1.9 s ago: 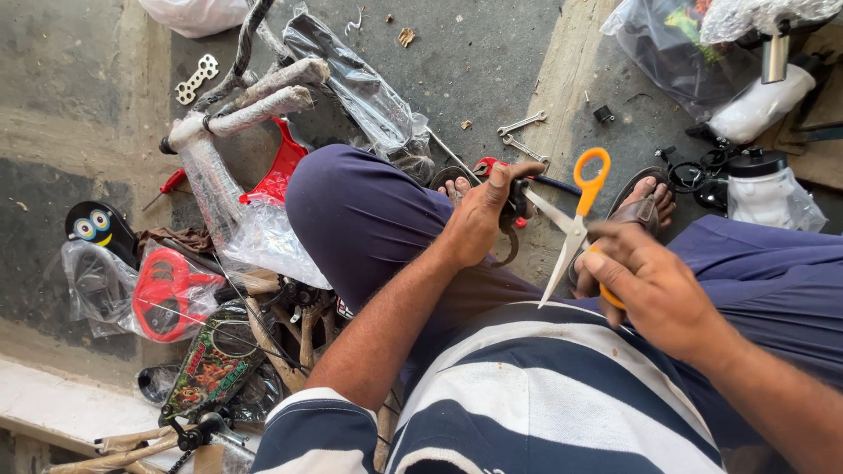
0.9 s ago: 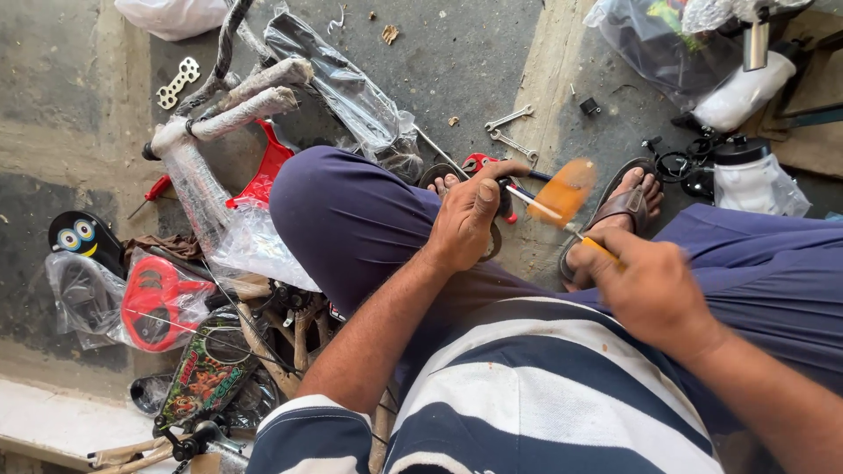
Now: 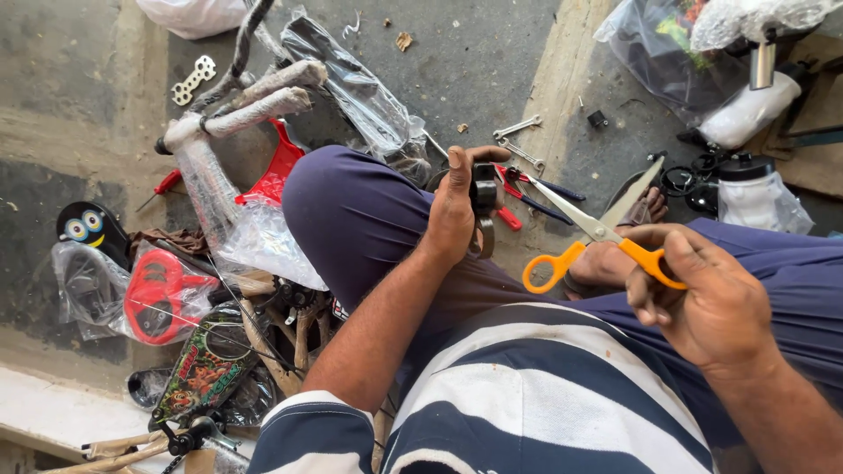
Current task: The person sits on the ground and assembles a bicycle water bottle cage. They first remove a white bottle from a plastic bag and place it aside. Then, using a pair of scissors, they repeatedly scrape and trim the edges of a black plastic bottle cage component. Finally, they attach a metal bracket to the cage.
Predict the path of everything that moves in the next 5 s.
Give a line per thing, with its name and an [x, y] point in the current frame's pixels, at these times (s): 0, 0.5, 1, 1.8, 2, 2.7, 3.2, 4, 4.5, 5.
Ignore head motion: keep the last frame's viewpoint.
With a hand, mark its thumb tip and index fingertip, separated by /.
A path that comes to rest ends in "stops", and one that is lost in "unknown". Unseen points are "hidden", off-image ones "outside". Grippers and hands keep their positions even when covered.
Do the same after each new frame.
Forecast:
orange-handled scissors: [597, 232] [584, 244] [590, 240] [572, 240] [579, 239] [570, 238] [577, 233] [585, 250] [622, 229] [614, 232]
black plastic clamp bracket: [483, 200] [475, 184] [495, 199] [509, 212] [507, 212] [506, 208] [506, 209] [483, 186] [499, 182] [500, 174]
left hand: [462, 157]/[505, 156] [513, 187]/[502, 150] [533, 214]/[526, 164] [540, 228]/[543, 179] [537, 223]/[542, 182] [532, 218]/[532, 182] [530, 213]/[532, 179] [518, 193]/[510, 150] [510, 183]/[504, 145] [522, 188]/[515, 150]
right hand: [678, 233]/[625, 239] [659, 249]/[615, 245] [644, 270]/[625, 246] [606, 276]/[600, 245] [618, 253]/[606, 238] [587, 277]/[610, 243] [584, 276]/[602, 247] [633, 265]/[603, 267] [678, 248]/[643, 250] [666, 250]/[635, 252]

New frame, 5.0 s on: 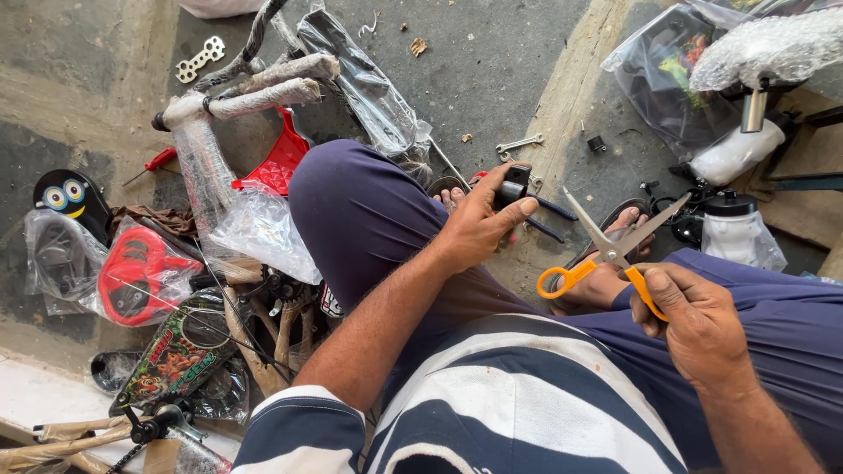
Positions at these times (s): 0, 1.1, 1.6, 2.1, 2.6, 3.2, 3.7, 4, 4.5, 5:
orange-handled scissors: [611, 254] [594, 248] [584, 240] [577, 244] [581, 244] [597, 246] [596, 242] [605, 244] [558, 237] [528, 233]
black plastic clamp bracket: [511, 188] [528, 206] [522, 204] [526, 198] [524, 200] [514, 197] [510, 189] [485, 174] [539, 108] [537, 123]
left hand: [533, 203]/[526, 168] [538, 227]/[542, 178] [534, 222]/[532, 174] [536, 218]/[534, 171] [534, 217]/[530, 170] [532, 210]/[524, 166] [532, 204]/[521, 165] [517, 178]/[507, 152] [551, 119]/[542, 78] [533, 116]/[539, 95]
right hand: [660, 274]/[629, 275] [624, 263]/[611, 261] [592, 271]/[596, 255] [598, 259]/[584, 256] [619, 255]/[601, 253] [635, 270]/[596, 278] [626, 275]/[595, 272] [628, 278]/[605, 267] [524, 223]/[523, 207] [575, 164]/[578, 163]

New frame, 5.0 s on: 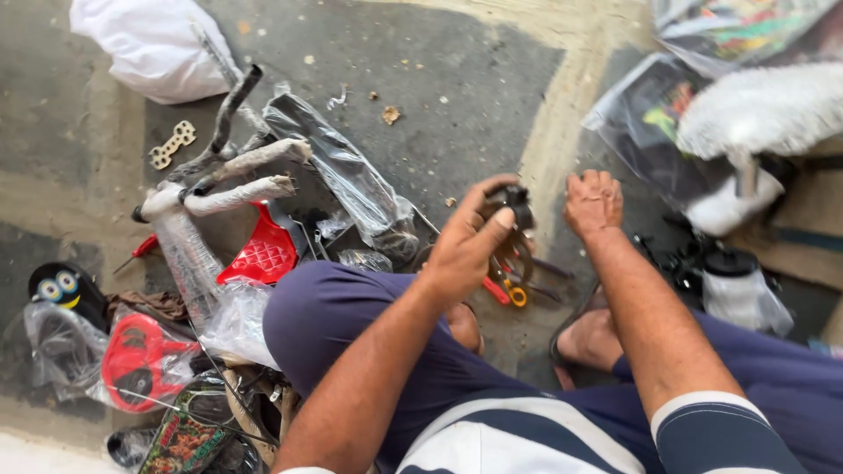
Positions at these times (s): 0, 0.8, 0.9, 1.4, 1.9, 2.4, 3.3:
black plastic clamp bracket: [514, 217] [546, 231] [553, 242] [567, 267] [551, 252] [527, 240] [593, 293]
small silver screw: [573, 198] [575, 211] [576, 234] hidden hidden hidden hidden
left hand: [508, 214]/[515, 183] [532, 223]/[539, 213] [540, 233]/[548, 221] [554, 267]/[562, 256] [558, 255]/[554, 248] [540, 257]/[526, 236] [574, 312]/[572, 305]
right hand: [569, 198]/[572, 195] [582, 235]/[581, 221] [584, 260]/[583, 244] [584, 271]/[595, 246] [579, 257]/[576, 235] [603, 208]/[609, 198] [627, 276]/[621, 261]

